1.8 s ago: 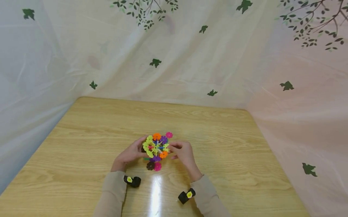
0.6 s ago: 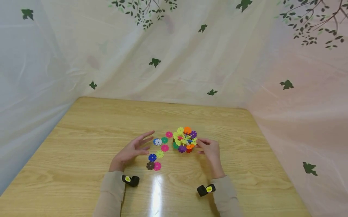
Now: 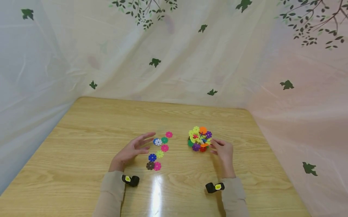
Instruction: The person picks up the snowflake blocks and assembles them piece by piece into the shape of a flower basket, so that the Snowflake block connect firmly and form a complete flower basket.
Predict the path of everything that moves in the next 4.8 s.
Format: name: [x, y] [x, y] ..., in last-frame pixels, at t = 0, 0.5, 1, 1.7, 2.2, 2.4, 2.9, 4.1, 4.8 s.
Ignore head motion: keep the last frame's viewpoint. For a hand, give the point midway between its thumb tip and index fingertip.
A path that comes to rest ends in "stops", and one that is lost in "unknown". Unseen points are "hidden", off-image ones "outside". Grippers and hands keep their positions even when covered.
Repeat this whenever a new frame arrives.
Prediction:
right hand: [212, 139] [215, 140] [220, 140] [198, 139] [171, 147] [168, 147] stops

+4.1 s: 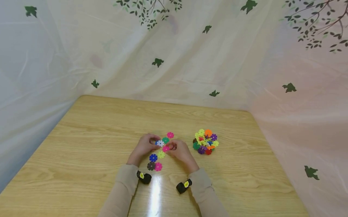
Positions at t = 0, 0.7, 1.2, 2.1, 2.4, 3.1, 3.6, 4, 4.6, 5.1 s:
white snowflake block: [160, 143] [159, 144] [160, 144] [160, 140] [161, 141] [161, 142] [161, 143] [161, 142] [151, 138] [152, 139]
pink snowflake block: [166, 149] [166, 148] [167, 148] [169, 141] [168, 141] [168, 143] [167, 143] [167, 142] [157, 137] [158, 138]
left hand: [160, 143] [160, 144] [161, 144] [160, 140] [160, 141] [160, 141] [160, 142] [161, 141] [150, 137] [151, 138]

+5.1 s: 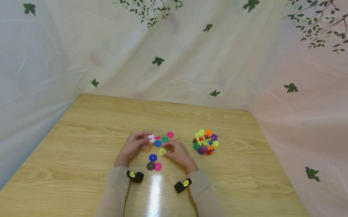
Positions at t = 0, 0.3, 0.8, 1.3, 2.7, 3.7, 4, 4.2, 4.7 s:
white snowflake block: [152, 139] [153, 139] [155, 141] [156, 141] [155, 141] [155, 145] stops
yellow snowflake block: [162, 152] [165, 145] stops
left hand: [151, 137] [153, 138] [155, 140] [155, 140] [157, 140] [159, 143] stops
right hand: [162, 151] [167, 142] [169, 140] [169, 140] [166, 142] stops

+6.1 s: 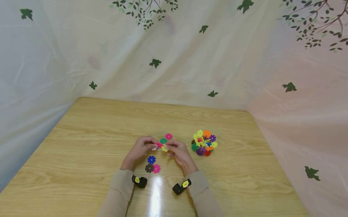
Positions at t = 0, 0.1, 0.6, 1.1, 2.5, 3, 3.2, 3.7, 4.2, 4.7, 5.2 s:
white snowflake block: [154, 148] [154, 148] [154, 147] [153, 148] [142, 142] [143, 143] stops
pink snowflake block: [159, 145] [159, 146] [159, 145] [158, 145] [146, 139] [147, 140] [148, 140] [148, 141] stops
yellow snowflake block: [165, 148] [165, 148] [164, 148] [163, 147] [152, 140] [154, 140] stops
dark blue snowflake block: [152, 160] [152, 160] [152, 160] [152, 160] [151, 161] [157, 146] [160, 145] stops
left hand: [159, 145] [159, 146] [159, 145] [158, 145] [145, 139] [147, 140] [148, 140] stops
right hand: [166, 145] [166, 145] [166, 144] [164, 144] [150, 160] [159, 147] [160, 144] [160, 144] [162, 146] [161, 147] [162, 142]

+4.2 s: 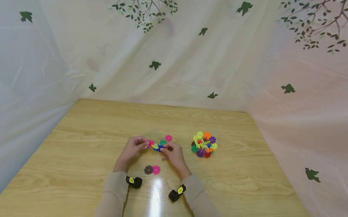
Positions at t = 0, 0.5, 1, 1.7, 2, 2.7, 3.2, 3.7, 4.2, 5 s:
white snowflake block: [146, 146] [147, 146] [145, 146] [147, 144] [149, 143] [146, 149] [141, 147] [136, 145] [137, 144] [143, 147]
pink snowflake block: [150, 143] [151, 144] [150, 144] [153, 141] [154, 140] [151, 145] [145, 142] [140, 140] [141, 141] [146, 144]
yellow snowflake block: [156, 146] [156, 147] [156, 144] [158, 143] [160, 142] [157, 145] [150, 142] [145, 138] [146, 140] [151, 140]
dark blue snowflake block: [160, 148] [160, 149] [161, 146] [163, 144] [164, 143] [162, 145] [156, 140] [151, 137] [152, 139] [156, 138]
light blue snowflake block: [155, 149] [155, 149] [155, 149] [155, 149] [155, 149] [155, 149] [155, 149] [155, 149] [159, 149] [162, 142]
left hand: [150, 143] [150, 144] [150, 143] [149, 142] [150, 141] [152, 143] [146, 141] [141, 138] [142, 139] [147, 141]
right hand: [162, 148] [161, 149] [163, 144] [166, 142] [167, 141] [165, 143] [163, 144] [157, 147] [159, 148] [162, 143]

